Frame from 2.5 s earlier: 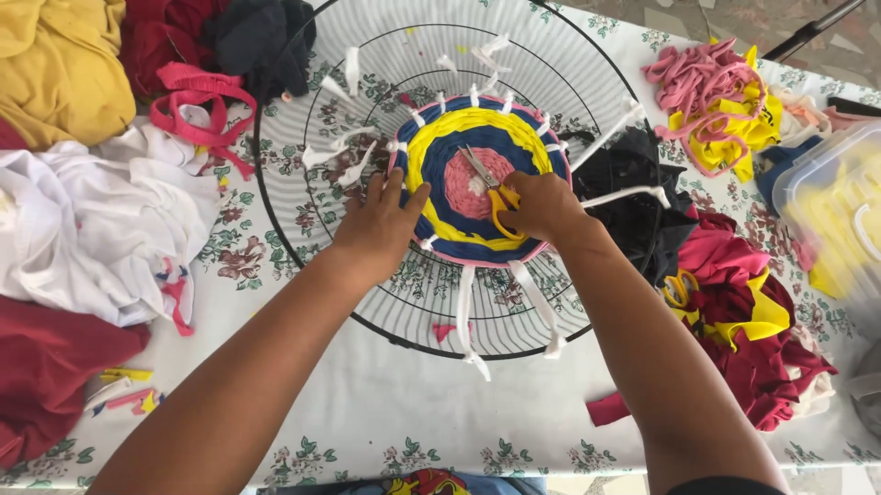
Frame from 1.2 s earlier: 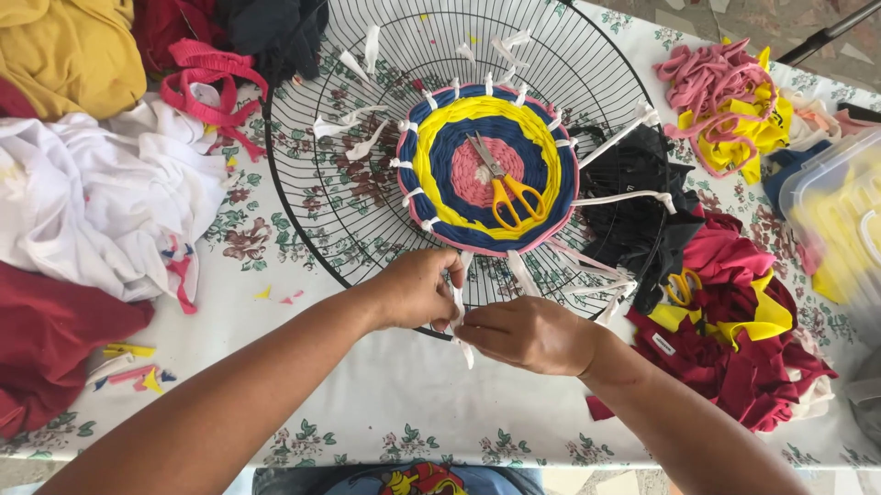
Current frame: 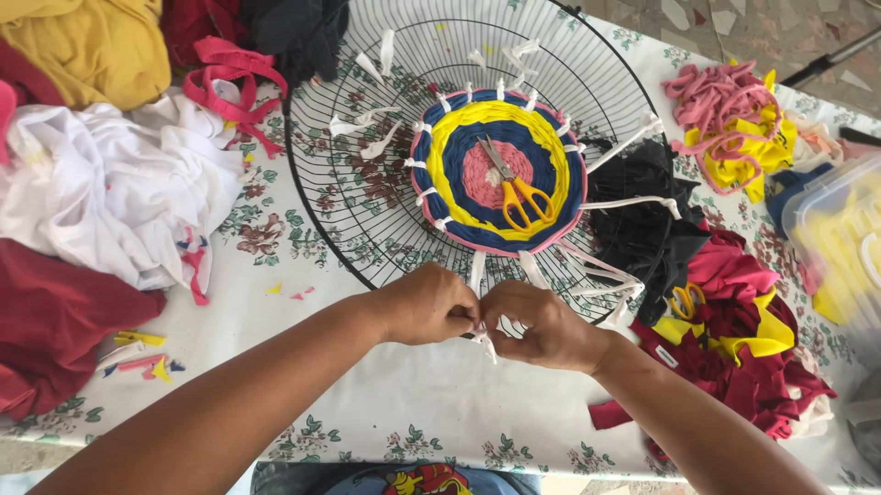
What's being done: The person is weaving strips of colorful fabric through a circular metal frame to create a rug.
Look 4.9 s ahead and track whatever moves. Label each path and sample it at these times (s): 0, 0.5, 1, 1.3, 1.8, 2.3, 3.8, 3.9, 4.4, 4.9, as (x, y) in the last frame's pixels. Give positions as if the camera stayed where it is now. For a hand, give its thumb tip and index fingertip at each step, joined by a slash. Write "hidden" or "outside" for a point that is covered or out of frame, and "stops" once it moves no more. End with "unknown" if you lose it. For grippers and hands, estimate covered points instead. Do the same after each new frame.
white fabric strip: (476, 286) (470, 287) (463, 285) (469, 283) (458, 290) stops
left hand: (469, 326)/(465, 329) (456, 312)/(451, 321) (442, 323)/(440, 323) (452, 332)/(456, 320) (451, 324)/(444, 327) (439, 334)/(438, 337) (448, 341)/(447, 336) (451, 333)/(438, 339) (458, 325)/(450, 333) (453, 328)/(444, 332)
right hand: (487, 331)/(485, 330) (482, 329)/(466, 304) (472, 335)/(461, 302) (471, 332)/(458, 333) (495, 300)/(473, 301) (467, 332)/(458, 333) (463, 338)/(460, 334) (470, 331)/(464, 329) (463, 335)/(464, 330) (473, 324)/(483, 330)

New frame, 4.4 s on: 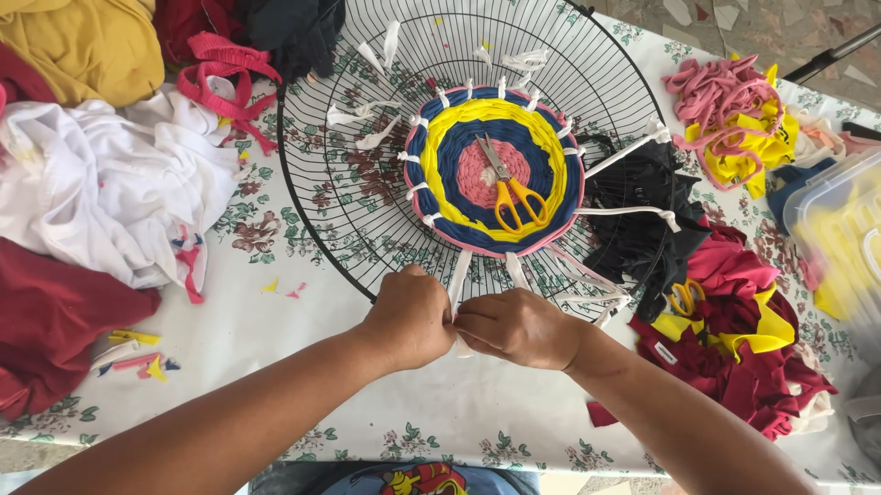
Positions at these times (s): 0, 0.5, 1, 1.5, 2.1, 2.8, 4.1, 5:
white fabric strip: (456, 289) (459, 284) (462, 286) (461, 289) (462, 282) (464, 284) (486, 274) (493, 272)
left hand: (455, 323)/(447, 330) (450, 325)/(441, 329) (463, 325)/(446, 329) (448, 316)/(438, 330) (457, 320)/(446, 328) (464, 321)/(451, 324) (490, 216)/(473, 223) (478, 240)/(459, 216)
right hand: (460, 332)/(461, 327) (470, 322)/(480, 327) (478, 317)/(474, 317) (477, 325)/(470, 326) (480, 317)/(474, 316) (479, 332)/(469, 319) (518, 289)/(507, 286) (531, 281)/(513, 264)

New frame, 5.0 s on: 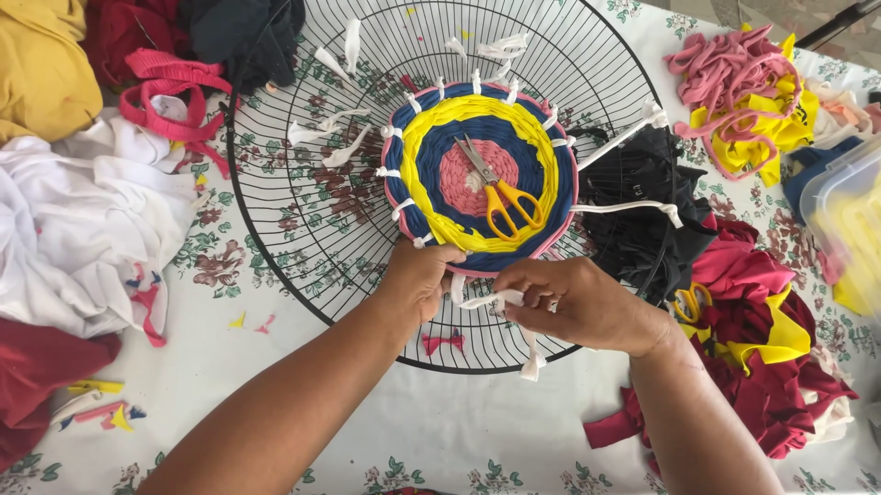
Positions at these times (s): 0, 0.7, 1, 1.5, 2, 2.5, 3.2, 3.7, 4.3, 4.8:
white fabric strip: (476, 301) (478, 289) (478, 287) (481, 285) (485, 286) (486, 280) (487, 264) (481, 267) (478, 290) (478, 288)
left hand: (464, 254)/(443, 227) (464, 257)/(447, 231) (464, 259)/(450, 232) (468, 261)/(457, 235) (471, 261)/(452, 240) (464, 255)/(451, 239) (473, 252)/(459, 241) (466, 255)/(454, 236) (456, 257)/(444, 235) (458, 285)/(445, 266)
right hand: (518, 309)/(498, 290) (505, 264)/(488, 256) (495, 264)/(474, 255) (501, 259)/(472, 251) (493, 267)/(470, 247) (506, 266)/(481, 249) (517, 244)/(503, 218) (489, 249)/(480, 239) (477, 271)/(470, 262) (478, 276)/(475, 253)

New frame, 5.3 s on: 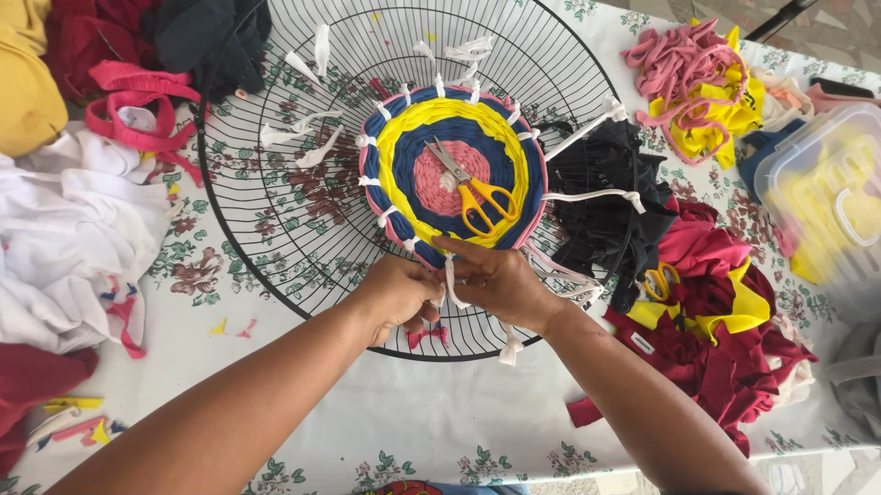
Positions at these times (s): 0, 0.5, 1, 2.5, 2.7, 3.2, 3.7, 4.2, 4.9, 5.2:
white fabric strip: (450, 282) (449, 279) (429, 264) (433, 264) (433, 266) (432, 270) (430, 268) (426, 274) (428, 274) (430, 282)
left hand: (438, 293)/(441, 290) (441, 233)/(437, 257) (413, 203)/(408, 194) (438, 276)/(429, 268) (428, 276)/(426, 263) (430, 281)/(428, 261) (417, 275)/(414, 218) (415, 280)/(421, 234) (437, 293)/(419, 284) (419, 301)/(410, 317)
right hand: (458, 292)/(435, 242) (459, 287)/(453, 277) (442, 290)/(435, 270) (421, 335)/(413, 332) (421, 347)/(409, 344) (444, 299)/(432, 292) (436, 263)/(439, 254) (433, 264)/(415, 246) (441, 279)/(427, 221) (443, 278)/(433, 262)

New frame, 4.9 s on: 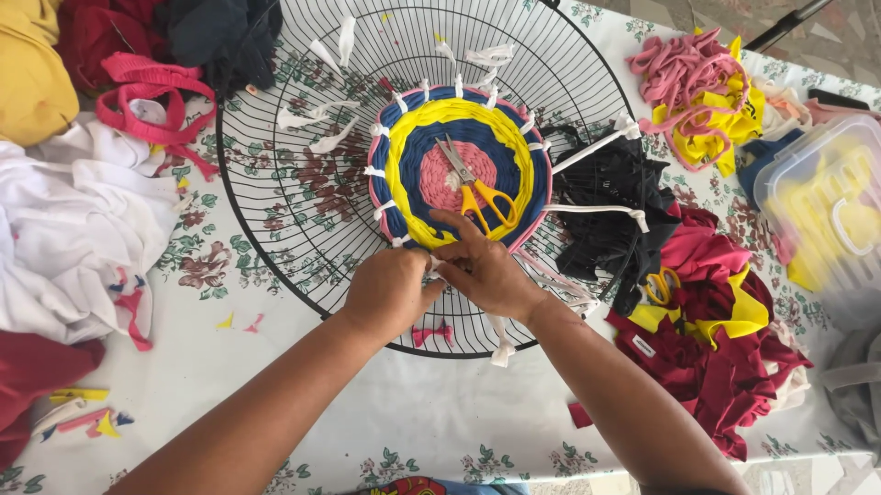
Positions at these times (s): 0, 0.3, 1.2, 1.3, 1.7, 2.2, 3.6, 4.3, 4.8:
white fabric strip: (432, 268) (434, 276) (430, 286) (431, 288) (430, 293) (433, 293) (425, 303) (430, 288) (432, 274)
left hand: (440, 288)/(423, 278) (422, 295)/(414, 310) (417, 322)/(410, 328) (417, 324)/(411, 328) (411, 321)/(408, 326) (411, 322)/(408, 329) (411, 328)/(411, 331) (427, 264)/(418, 270) (424, 278)/(428, 276)
right hand: (446, 273)/(434, 215) (447, 272)/(437, 256) (439, 280)/(433, 270) (443, 282)/(433, 274) (435, 281)/(435, 275) (443, 288)/(441, 283) (438, 300)/(430, 299) (446, 281)/(440, 271) (445, 280)/(443, 273)

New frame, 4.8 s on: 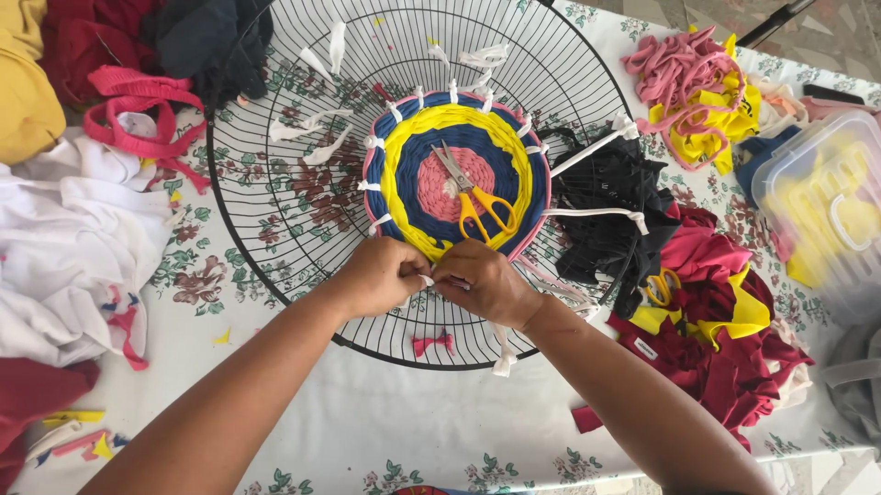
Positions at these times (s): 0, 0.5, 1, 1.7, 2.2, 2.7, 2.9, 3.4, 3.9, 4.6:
white fabric strip: (427, 281) (432, 284) (432, 273) (426, 278) (422, 278) (418, 290) (412, 292) (414, 300) (415, 304) (416, 310)
left hand: (418, 285)/(423, 282) (423, 288)/(425, 286) (425, 273)/(426, 274) (433, 291)/(411, 272) (405, 300)/(401, 285) (399, 295)/(395, 304) (402, 297)/(396, 306) (405, 308)/(393, 309) (408, 290)/(390, 301) (399, 337)/(390, 341)
right hand: (440, 286)/(437, 280) (443, 291)/(442, 280) (441, 290)/(437, 287) (437, 285)/(433, 277) (442, 281)/(437, 272) (434, 284)/(410, 285) (420, 295)/(407, 286) (414, 300)/(406, 294) (405, 303)/(411, 290) (414, 282)/(433, 288)

